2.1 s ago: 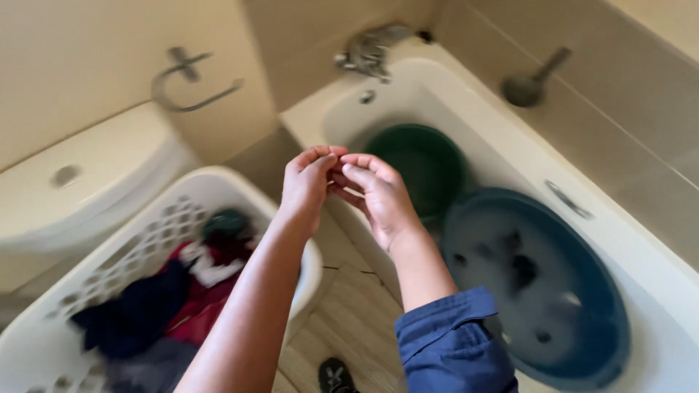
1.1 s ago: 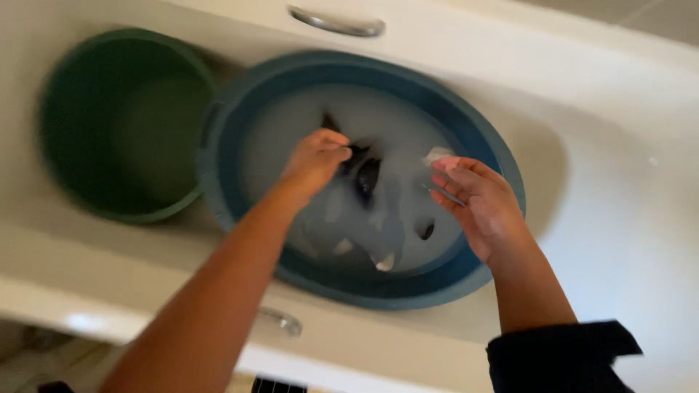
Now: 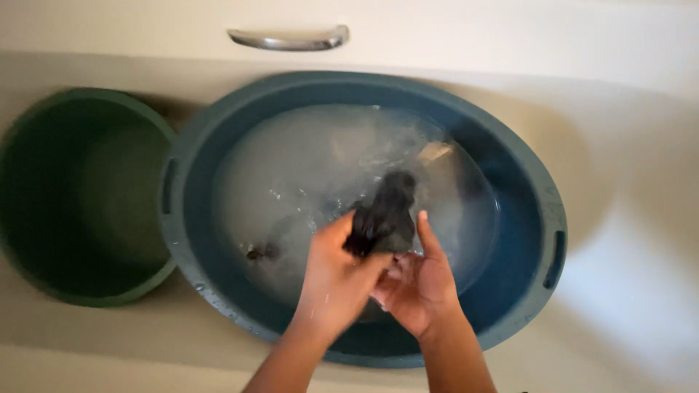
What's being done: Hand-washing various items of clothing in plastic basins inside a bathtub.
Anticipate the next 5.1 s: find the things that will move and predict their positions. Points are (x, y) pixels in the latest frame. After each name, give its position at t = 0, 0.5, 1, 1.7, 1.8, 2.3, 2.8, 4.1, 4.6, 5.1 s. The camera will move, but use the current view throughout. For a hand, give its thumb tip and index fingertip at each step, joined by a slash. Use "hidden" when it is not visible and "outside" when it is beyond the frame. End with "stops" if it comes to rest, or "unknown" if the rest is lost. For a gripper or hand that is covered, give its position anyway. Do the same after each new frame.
black garment: (382, 216) (273, 247) (303, 261) (308, 318) (311, 331) (235, 307) (173, 266) (213, 275) (268, 268) (233, 255)
left hand: (388, 252)/(387, 232) (266, 300)/(277, 241) (361, 181)/(342, 186) (320, 190)/(343, 208) (315, 175)/(319, 188) (290, 133)/(286, 131) (350, 168)/(335, 151) (296, 208)/(289, 181) (271, 234)/(281, 226) (321, 212)/(344, 219)
right hand: (419, 221)/(372, 234) (408, 208)/(384, 211) (369, 256)/(332, 251) (401, 359)/(347, 349) (423, 373)/(369, 367) (375, 291)/(331, 294) (373, 206)/(336, 193) (357, 259)/(309, 237) (366, 239)/(333, 223) (354, 277)/(308, 231)

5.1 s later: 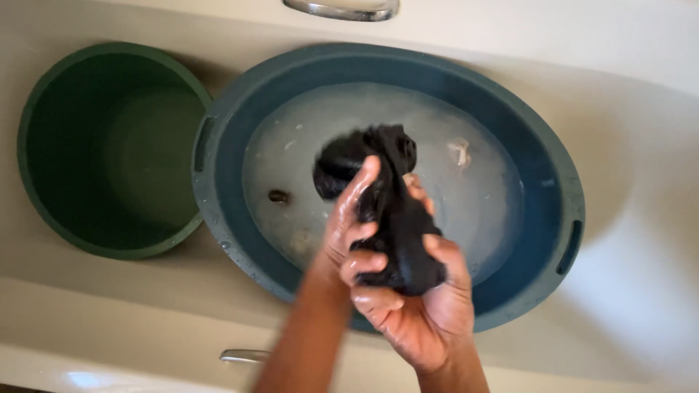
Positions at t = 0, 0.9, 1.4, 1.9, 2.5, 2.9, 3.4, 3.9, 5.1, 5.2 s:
black garment: (384, 207) (387, 188) (398, 207) (392, 198) (429, 172) (433, 166) (392, 217) (393, 258) (386, 271) (389, 266)
left hand: (394, 185)/(409, 194) (406, 169)/(363, 126) (443, 252)/(386, 213) (417, 172)/(424, 174) (451, 198)/(434, 165) (429, 194)/(417, 144) (408, 159)/(366, 176) (352, 160)/(370, 176) (396, 162)/(397, 170) (397, 140)/(410, 165)
right hand: (446, 243)/(394, 199) (367, 204)/(366, 206) (462, 215)/(364, 187) (451, 276)/(391, 237) (368, 248)/(374, 239) (371, 217)/(379, 221) (395, 194)/(388, 176) (385, 218)/(358, 214) (369, 201)/(366, 211) (384, 189)/(348, 220)

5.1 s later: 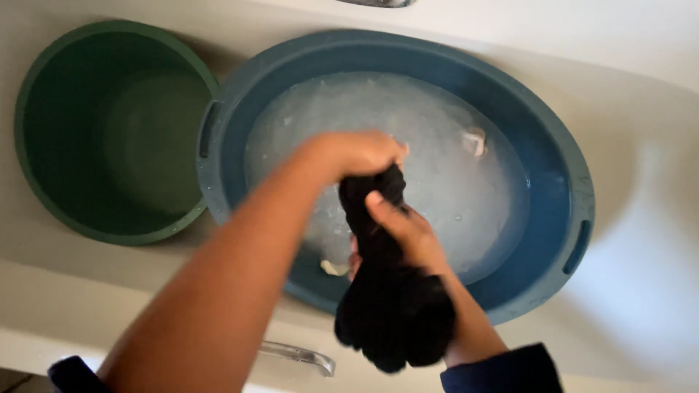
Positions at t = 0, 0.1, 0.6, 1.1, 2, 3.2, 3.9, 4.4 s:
black garment: (388, 273) (393, 269) (386, 291) (361, 306) (372, 242) (116, 183) (172, 197) (192, 174)
left hand: (397, 162)/(397, 170) (402, 139)/(413, 166) (308, 196)/(342, 177) (393, 213)/(374, 201) (325, 174)/(342, 199) outside (66, 249)/(67, 254) (284, 247)/(281, 238)
right hand: (373, 202)/(368, 212) (391, 189)/(351, 221) (405, 216)/(349, 191) (323, 255)/(322, 251) (327, 245)/(354, 230) (133, 235)/(140, 225) (176, 222)/(178, 218) (362, 220)/(359, 220)

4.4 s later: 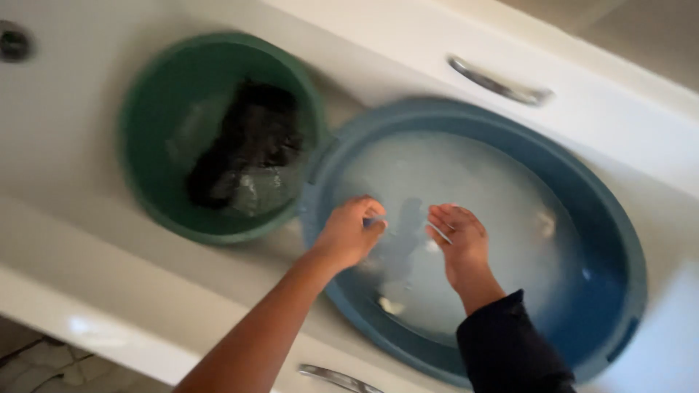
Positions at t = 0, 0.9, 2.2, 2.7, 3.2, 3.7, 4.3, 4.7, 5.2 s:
gray garment with cream patch: hidden (478, 206) (495, 218) (488, 228) (484, 228) (479, 232) (499, 239) (505, 247) (512, 233)
left hand: (380, 219)/(375, 210) (483, 225)/(478, 206) (505, 227)/(502, 226) (506, 212)/(499, 185) (451, 184)/(469, 204) (464, 193)/(458, 182) (445, 212)/(442, 217) (443, 223)/(416, 224) (524, 181)/(526, 167)
right hand: (452, 207)/(445, 206) (498, 226)/(476, 229) (507, 216)/(470, 222) (505, 209)/(467, 211) (503, 228)/(491, 230) (489, 226)/(476, 226) (514, 233)/(505, 235) (551, 268)/(540, 272) (523, 251)/(508, 249)

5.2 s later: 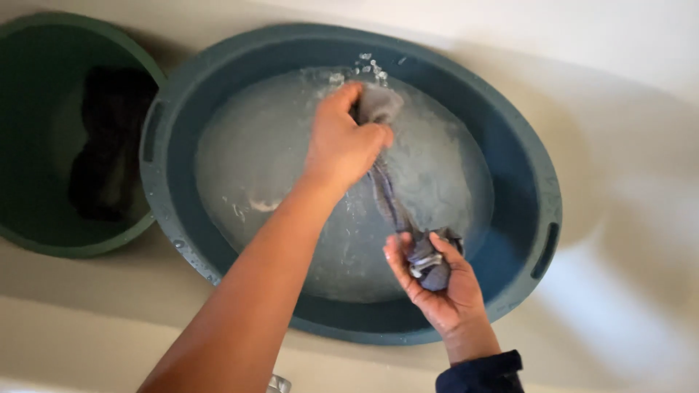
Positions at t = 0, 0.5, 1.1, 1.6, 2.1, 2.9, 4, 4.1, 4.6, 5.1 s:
gray garment with cream patch: (402, 213) (373, 162) (320, 201) (369, 169) (337, 187) (360, 234) (341, 189) (341, 190) (378, 251) (338, 292)
left hand: (382, 133)/(380, 113) (361, 96)/(359, 68) (244, 182)/(231, 155) (378, 218)/(350, 127) (320, 179)/(295, 149) (303, 244)/(330, 235) (364, 202)/(340, 187) (359, 206)/(331, 191) (375, 232)/(345, 227) (299, 205)/(349, 191)
right hand: (435, 237)/(417, 238) (463, 237)/(426, 245) (433, 171)/(425, 173) (353, 215)/(341, 186) (407, 201)/(396, 200) (355, 229)/(345, 228) (328, 268)/(334, 278) (323, 266)/(334, 271) (356, 224)/(329, 235) (340, 234)/(308, 255)

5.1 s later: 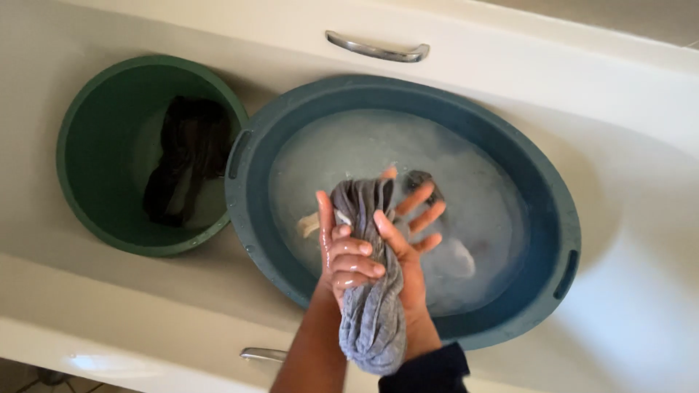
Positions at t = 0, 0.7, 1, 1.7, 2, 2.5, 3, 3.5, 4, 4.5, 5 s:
gray garment with cream patch: (369, 273) (359, 273) (360, 259) (221, 200) (162, 171) (253, 163) stops
pale pink sock with cream tip: (309, 225) (309, 225) (309, 225) (309, 225) (309, 225) (309, 225) (418, 241) (444, 207) (462, 197) (447, 214) (390, 218)
left hand: (344, 185)/(390, 176) (390, 188)/(385, 204) (360, 186)/(357, 219) (208, 179)/(197, 173) (187, 168)/(130, 155) (359, 208)/(344, 196) (410, 223)/(386, 217) (415, 202)/(400, 190) (420, 217)/(409, 203) (416, 198)/(396, 186) (357, 208)/(390, 185)
right hand: (383, 215)/(352, 232) (340, 244)/(338, 246) (331, 258)/(346, 260) (241, 222)/(277, 197) (263, 206)/(290, 194) (419, 210)/(420, 205) (464, 216)/(466, 211) (451, 196)/(449, 188) (436, 206)/(402, 216) (434, 201)/(405, 215) (405, 222)/(393, 222)

